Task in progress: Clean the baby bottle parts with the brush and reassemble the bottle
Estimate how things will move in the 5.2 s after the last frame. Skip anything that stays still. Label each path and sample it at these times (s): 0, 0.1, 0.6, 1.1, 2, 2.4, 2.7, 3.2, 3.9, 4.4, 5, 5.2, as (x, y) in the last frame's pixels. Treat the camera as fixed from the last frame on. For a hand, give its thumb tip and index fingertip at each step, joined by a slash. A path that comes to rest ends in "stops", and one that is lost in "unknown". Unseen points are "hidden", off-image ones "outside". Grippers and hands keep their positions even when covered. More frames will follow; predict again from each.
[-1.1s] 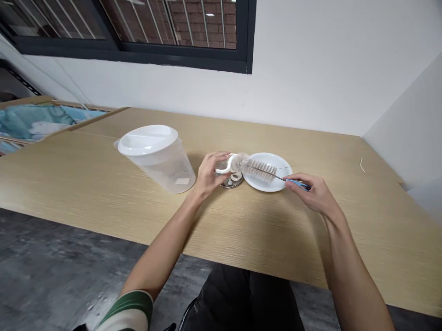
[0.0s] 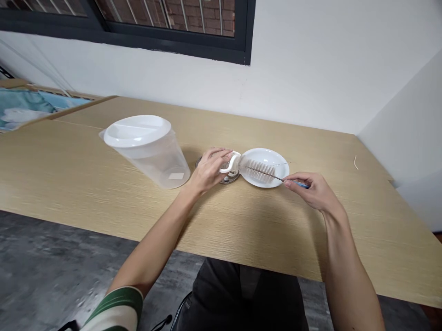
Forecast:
clear baby bottle with white handles: (230, 165) (230, 165) (234, 167) (235, 169) (217, 155) (227, 164) (230, 167) (230, 168) (232, 169) (227, 162) (228, 163) (230, 164)
bottle brush with blue handle: (271, 175) (271, 175) (269, 175) (269, 175) (285, 162) (274, 171) (273, 175) (270, 175) (268, 175) (278, 168) (275, 172) (275, 172)
left hand: (230, 170)/(233, 161) (230, 170)/(233, 160) (234, 173)/(239, 162) (237, 176)/(244, 162) (223, 162)/(221, 146) (233, 171)/(232, 153) (234, 173)/(238, 159) (232, 173)/(236, 159) (234, 176)/(241, 161) (231, 170)/(230, 153) (233, 171)/(231, 152) (234, 173)/(235, 155)
right hand: (285, 183)/(282, 183) (285, 183)/(282, 182) (283, 183)/(279, 182) (283, 181)/(283, 184) (299, 172)/(296, 176) (286, 179)/(283, 180) (287, 183)/(283, 183) (283, 184)/(279, 180) (281, 182)/(278, 186) (293, 178)/(289, 176) (292, 181)/(287, 180) (290, 182)/(286, 180)

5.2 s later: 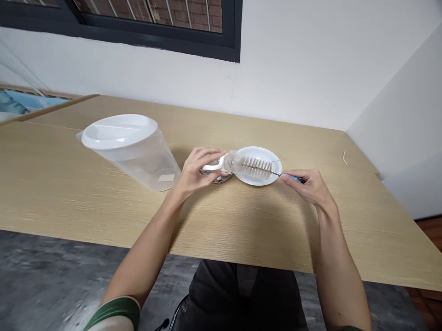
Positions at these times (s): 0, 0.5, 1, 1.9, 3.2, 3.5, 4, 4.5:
clear baby bottle with white handles: (222, 164) (224, 169) (229, 171) (230, 174) (225, 171) (222, 168) (225, 168) (226, 173)
bottle brush with blue handle: (267, 170) (267, 176) (261, 176) (261, 176) (269, 177) (292, 170) (274, 175) (271, 178)
left hand: (226, 172)/(226, 154) (226, 174)/(231, 160) (232, 178)/(239, 164) (240, 183)/(238, 160) (229, 179)/(232, 162) (228, 177)/(229, 159) (232, 179)/(234, 158) (231, 180)/(234, 164)
right hand: (282, 179)/(278, 177) (281, 183)/(277, 182) (276, 182)/(271, 179) (276, 181)/(272, 181) (289, 185)/(284, 182) (311, 179)/(309, 177) (291, 181)/(285, 179) (286, 183)/(283, 191)

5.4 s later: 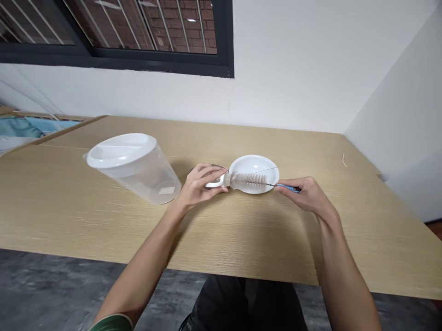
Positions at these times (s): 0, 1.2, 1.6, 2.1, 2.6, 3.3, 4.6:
clear baby bottle with white handles: (221, 181) (220, 185) (221, 184) (224, 188) (221, 184) (215, 178) (241, 203)
bottle brush with blue handle: (264, 183) (258, 186) (261, 187) (261, 188) (259, 185) (259, 184) (285, 181)
left hand: (227, 188)/(228, 171) (227, 191)/(230, 176) (229, 193)/(231, 174) (230, 193)/(234, 178) (227, 191)/(230, 175) (218, 184)/(219, 168) (241, 216)/(244, 190)
right hand: (279, 189)/(273, 187) (274, 191)/(270, 193) (275, 191)/(271, 191) (276, 192)/(275, 197) (273, 190)/(273, 195) (277, 190)/(281, 200) (302, 173)/(299, 177)

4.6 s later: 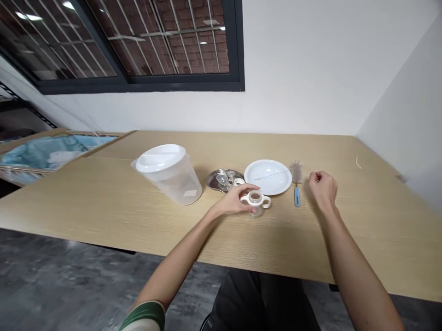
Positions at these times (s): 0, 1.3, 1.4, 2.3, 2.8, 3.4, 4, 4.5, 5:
clear vent insert with straw: (222, 180) (226, 179) (226, 179) (231, 175) (242, 175) (255, 195) stops
left hand: (257, 214)/(259, 190) (228, 172)/(228, 173) (230, 172)/(229, 173) (235, 175)/(229, 166) (244, 176)/(234, 165) (260, 206)/(261, 187) (231, 169)/(229, 171) (234, 190)/(228, 187) (229, 191)/(227, 186)

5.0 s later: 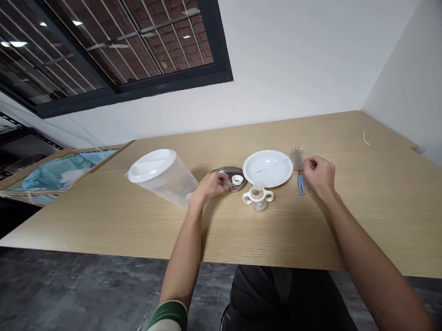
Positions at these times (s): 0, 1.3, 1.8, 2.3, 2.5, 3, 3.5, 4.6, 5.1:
white screw collar ring: (237, 179) (237, 179) (234, 167) (236, 169) (238, 168) (238, 170) (232, 166) stops
clear silicone nipple: (227, 184) (236, 179) (234, 168) (234, 170) (236, 169) (235, 171) (229, 166) (228, 169) (231, 169)
left hand: (230, 188)/(228, 183) (239, 183)/(241, 177) (237, 174)/(231, 162) (241, 176)/(232, 162) (241, 177)/(231, 163) (240, 178)/(232, 164) (239, 175)/(223, 162) (241, 178)/(217, 163) (244, 179)/(221, 165)
right hand: (306, 160)/(305, 167) (305, 160)/(305, 167) (306, 158)/(306, 163) (243, 169)/(244, 161) (238, 170)/(237, 166) (239, 172)/(238, 168) (229, 168)/(232, 162) (231, 167)/(232, 164) (232, 166)/(236, 164)

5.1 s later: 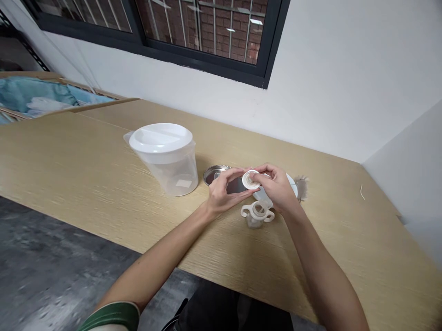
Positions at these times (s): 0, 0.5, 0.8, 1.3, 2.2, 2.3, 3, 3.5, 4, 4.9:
right hand: (251, 175)/(253, 174) (255, 180)/(251, 176) (257, 184)/(254, 178) (248, 177)/(251, 175) (250, 184)/(251, 176) (251, 184)/(252, 177) (257, 185)/(254, 176) (256, 187)/(254, 178) (253, 179)/(256, 179) (254, 180)/(259, 174)

